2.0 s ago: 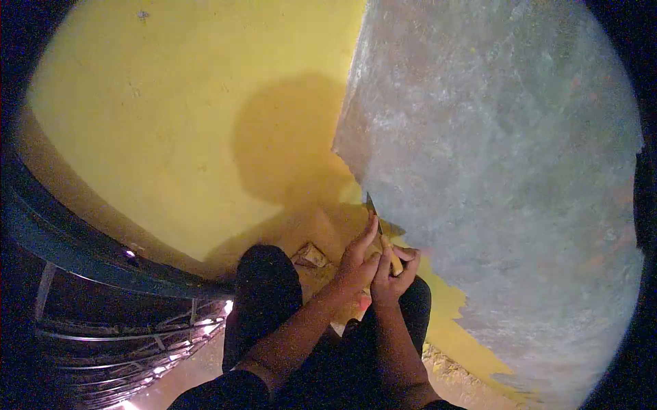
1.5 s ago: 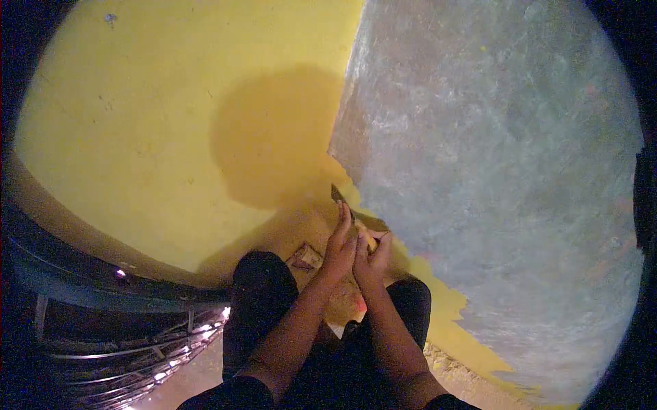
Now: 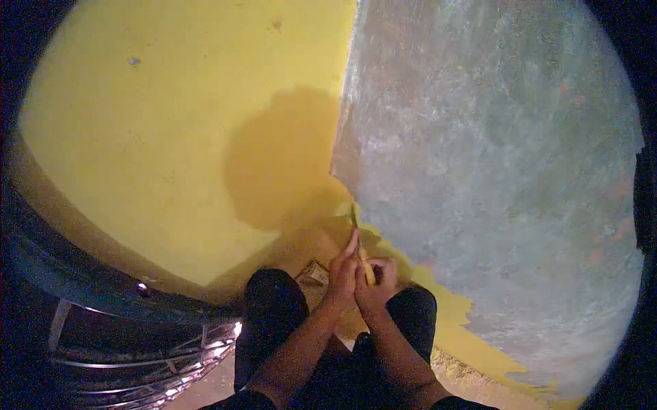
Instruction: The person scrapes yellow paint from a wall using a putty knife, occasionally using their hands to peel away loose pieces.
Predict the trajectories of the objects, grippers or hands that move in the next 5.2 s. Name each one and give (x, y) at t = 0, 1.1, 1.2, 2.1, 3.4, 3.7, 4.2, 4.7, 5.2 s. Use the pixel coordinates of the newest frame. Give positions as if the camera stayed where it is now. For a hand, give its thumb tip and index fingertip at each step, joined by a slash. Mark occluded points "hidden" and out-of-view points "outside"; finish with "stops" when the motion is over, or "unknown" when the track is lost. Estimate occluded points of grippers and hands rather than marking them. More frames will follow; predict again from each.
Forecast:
putty knife with yellow handle: (360, 244) (375, 233) (373, 229) (375, 236) (373, 247) (337, 233) (323, 237) (343, 244) (340, 240)
left hand: (356, 259)/(352, 240) (382, 255)/(365, 222) (387, 260)/(365, 219) (400, 268)/(371, 231) (361, 249)/(346, 233) (332, 232)/(336, 233) (334, 234)/(323, 222) (356, 243)/(341, 224) (360, 240)/(344, 220)
right hand: (361, 262)/(369, 260) (379, 255)/(391, 256) (391, 252)/(394, 260) (386, 251)/(375, 255) (365, 276)/(380, 270) (359, 274)/(372, 264) (397, 257)/(404, 254) stops

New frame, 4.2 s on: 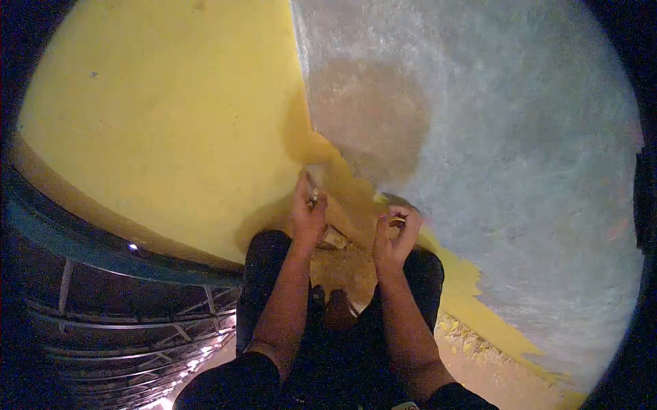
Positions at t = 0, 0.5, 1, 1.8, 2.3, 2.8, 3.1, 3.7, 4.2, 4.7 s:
putty knife with yellow handle: (314, 196) (331, 202) (327, 198) (321, 191) (308, 181) (309, 180) (334, 200) (353, 224) (339, 205) (335, 204)
left hand: (325, 192)/(314, 181) (344, 199)/(329, 181) (348, 196)/(332, 177) (333, 186)/(321, 166) (323, 179)/(311, 161) (323, 179)/(314, 159) (347, 201)/(340, 177) (369, 224)/(362, 200) (353, 203)/(345, 182) (348, 205)/(343, 178)

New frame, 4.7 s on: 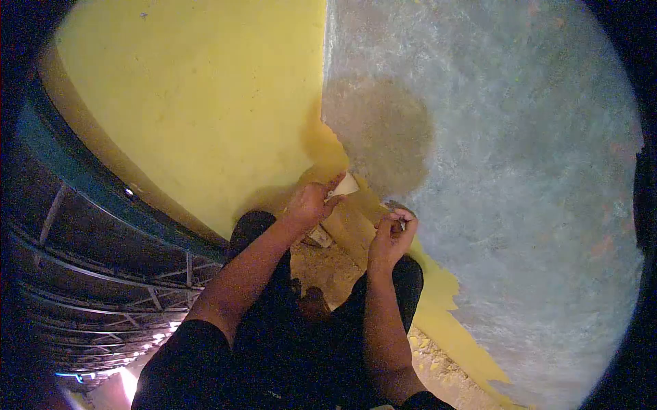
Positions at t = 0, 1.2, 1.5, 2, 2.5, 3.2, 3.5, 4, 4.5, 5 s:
putty knife with yellow handle: (331, 195) (325, 198) (320, 197) (325, 158) (315, 189) (319, 195) (316, 190) (297, 177) (310, 184) (321, 200)
left hand: (342, 198)/(342, 172) (326, 209)/(317, 197) (322, 200)/(318, 202) (318, 172)/(317, 171) (309, 195)/(308, 192) (315, 198)/(313, 199) (313, 195)/(312, 197) (305, 183)/(307, 182) (311, 189)/(307, 187) (321, 205)/(320, 196)
right hand: (388, 214)/(397, 212) (336, 186)/(338, 187) (337, 180)/(339, 193) (345, 188)/(340, 193) (380, 197)/(368, 198) (396, 200)/(383, 199) stops

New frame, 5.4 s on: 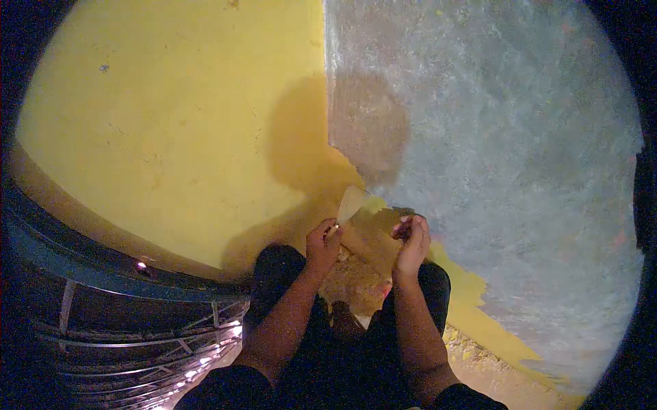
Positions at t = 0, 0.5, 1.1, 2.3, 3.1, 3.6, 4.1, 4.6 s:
putty knife with yellow handle: (338, 224) (339, 223) (328, 212) (328, 190) (342, 221) (355, 215) (333, 252) (338, 202)
left hand: (341, 230)/(339, 224) (340, 229)/(337, 223) (324, 216)/(323, 220) (320, 196)/(323, 193) (340, 220)/(334, 227) (353, 219)/(356, 224) (341, 254)/(333, 248) (336, 214)/(339, 219)
right hand: (419, 218)/(407, 218) (417, 217)/(404, 219) (419, 216)/(405, 219) (404, 217)/(387, 224) (405, 217)/(388, 225) (410, 218)/(392, 225) (406, 221)/(392, 224) (424, 219)/(410, 225)

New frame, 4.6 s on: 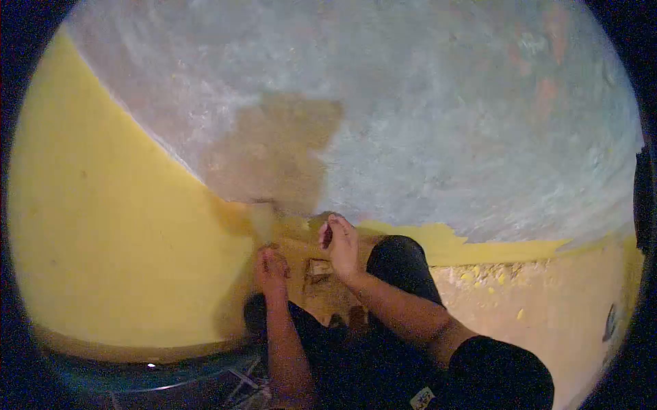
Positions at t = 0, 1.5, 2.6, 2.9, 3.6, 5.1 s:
putty knife with yellow handle: (266, 243) (305, 257) (285, 238) (286, 229) (254, 229) (274, 235)
left hand: (269, 253)/(276, 255) (305, 261)/(307, 259) (282, 254)/(283, 245) (277, 256)/(270, 246) (270, 253)/(273, 249) (245, 260)/(250, 257)
right hand: (332, 217)/(324, 229) (324, 221)/(318, 235) (290, 253)/(289, 238) (302, 257)/(298, 247) (263, 240)/(258, 234) (272, 249)/(271, 230)

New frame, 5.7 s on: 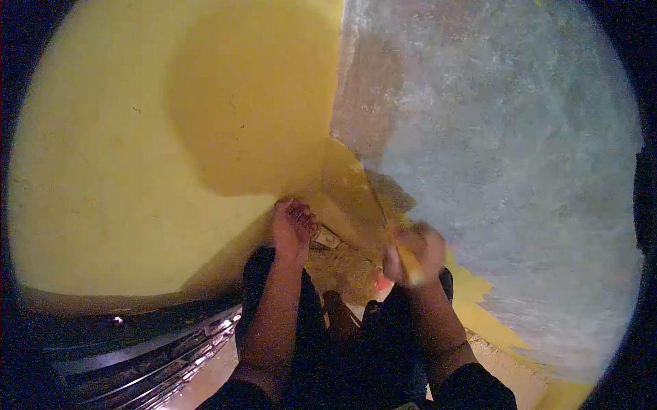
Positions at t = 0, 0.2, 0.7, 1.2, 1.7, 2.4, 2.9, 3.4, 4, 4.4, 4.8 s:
putty knife with yellow handle: (388, 225) (388, 225) (381, 218) (371, 217) (382, 254) (369, 204) (390, 229) (367, 199) (364, 198) (381, 224) (384, 213)
left hand: (286, 199)/(298, 201) (286, 195)/(305, 197) (287, 196)/(305, 196) (290, 195)/(306, 197) (290, 194)/(304, 197) (337, 203)/(341, 205) (321, 198)/(335, 199) (303, 194)/(317, 195) (303, 199)/(311, 200) (304, 198)/(314, 203) (298, 197)/(310, 201)
right hand: (379, 242)/(389, 230) (382, 237)/(389, 224) (372, 238)/(382, 228) (365, 224)/(374, 216) (360, 256)/(370, 248) (373, 209)/(374, 202) (391, 239)/(412, 221) (375, 212)/(376, 199) (371, 229)/(369, 220) (368, 251)/(377, 242) (368, 222)/(370, 213)

